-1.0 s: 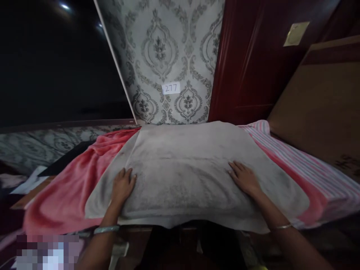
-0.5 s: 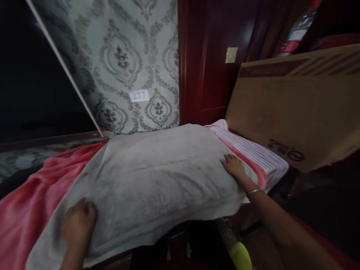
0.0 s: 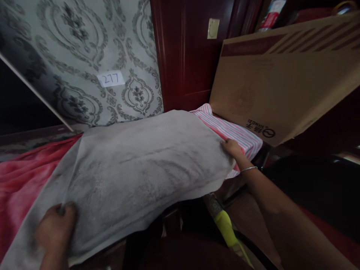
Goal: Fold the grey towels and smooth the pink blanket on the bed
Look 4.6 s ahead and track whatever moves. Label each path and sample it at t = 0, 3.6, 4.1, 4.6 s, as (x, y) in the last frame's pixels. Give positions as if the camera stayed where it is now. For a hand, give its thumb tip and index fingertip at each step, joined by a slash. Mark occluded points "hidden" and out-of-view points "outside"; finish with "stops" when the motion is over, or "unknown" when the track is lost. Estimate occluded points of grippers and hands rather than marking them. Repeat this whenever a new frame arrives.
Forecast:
grey plush towel: (152, 165) (160, 152) (158, 150) (157, 157)
left hand: (69, 203)/(60, 207) (83, 151)/(84, 154) (83, 143)/(84, 145) (115, 140)/(110, 132)

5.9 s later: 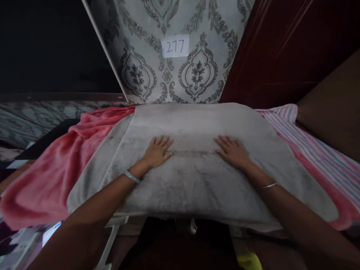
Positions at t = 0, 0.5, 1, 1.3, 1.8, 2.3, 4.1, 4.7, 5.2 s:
grey plush towel: (196, 152) (196, 152) (205, 157) (203, 158) (197, 152) (191, 152) (191, 152) (189, 149) (197, 154)
left hand: (172, 154)/(173, 142) (112, 171)/(111, 163) (101, 184)/(100, 182) (98, 188)/(98, 186) (144, 182)/(141, 166) (176, 179)/(176, 162) unknown
right hand: (216, 150)/(214, 141) (297, 175)/(303, 171) (320, 186)/(326, 188) (320, 190)/(332, 195) (332, 200)/(334, 200) (230, 176)/(231, 160) (274, 142)/(276, 137) (278, 133)/(276, 135) (245, 132)/(244, 125)

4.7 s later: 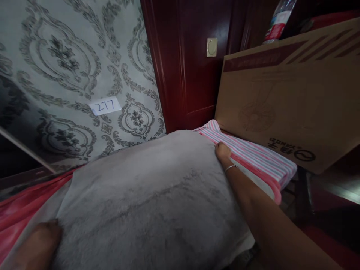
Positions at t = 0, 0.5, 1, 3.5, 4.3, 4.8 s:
grey plush towel: (157, 195) (165, 200) stops
right hand: (216, 146)/(217, 147) (197, 154)/(194, 148) (207, 150)/(209, 147) (251, 179)/(248, 168) (228, 211)/(221, 193) outside/(146, 256)

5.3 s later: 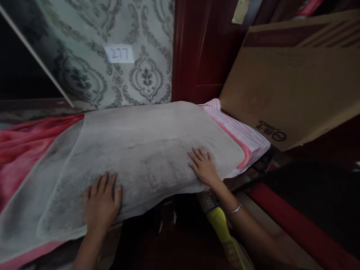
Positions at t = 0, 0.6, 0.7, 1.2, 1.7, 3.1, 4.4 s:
left hand: (118, 185)/(114, 174) (148, 178)/(146, 167) (166, 181)/(164, 166) (100, 186)/(97, 173) (69, 193)/(75, 178) (62, 196)/(74, 180) (86, 152)/(81, 149)
right hand: (192, 160)/(190, 151) (204, 147)/(202, 140) (194, 151)/(192, 144) (191, 157)/(188, 144) (185, 154)/(185, 146) (204, 152)/(205, 145) (212, 132)/(215, 130)

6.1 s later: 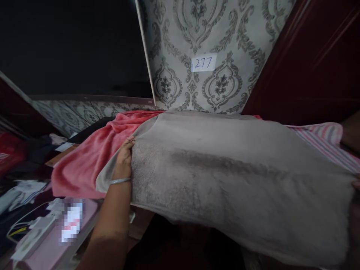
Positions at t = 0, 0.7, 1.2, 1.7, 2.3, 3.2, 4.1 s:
grey plush towel: (228, 165) (205, 159) (214, 158) (215, 158) (209, 159) (220, 163) (215, 163)

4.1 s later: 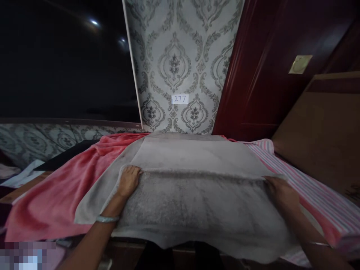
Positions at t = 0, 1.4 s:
grey plush towel: (197, 176) (201, 165)
left hand: (140, 170)/(140, 173) (124, 115)/(118, 115)
right hand: (265, 182)/(261, 180) (288, 127)/(288, 125)

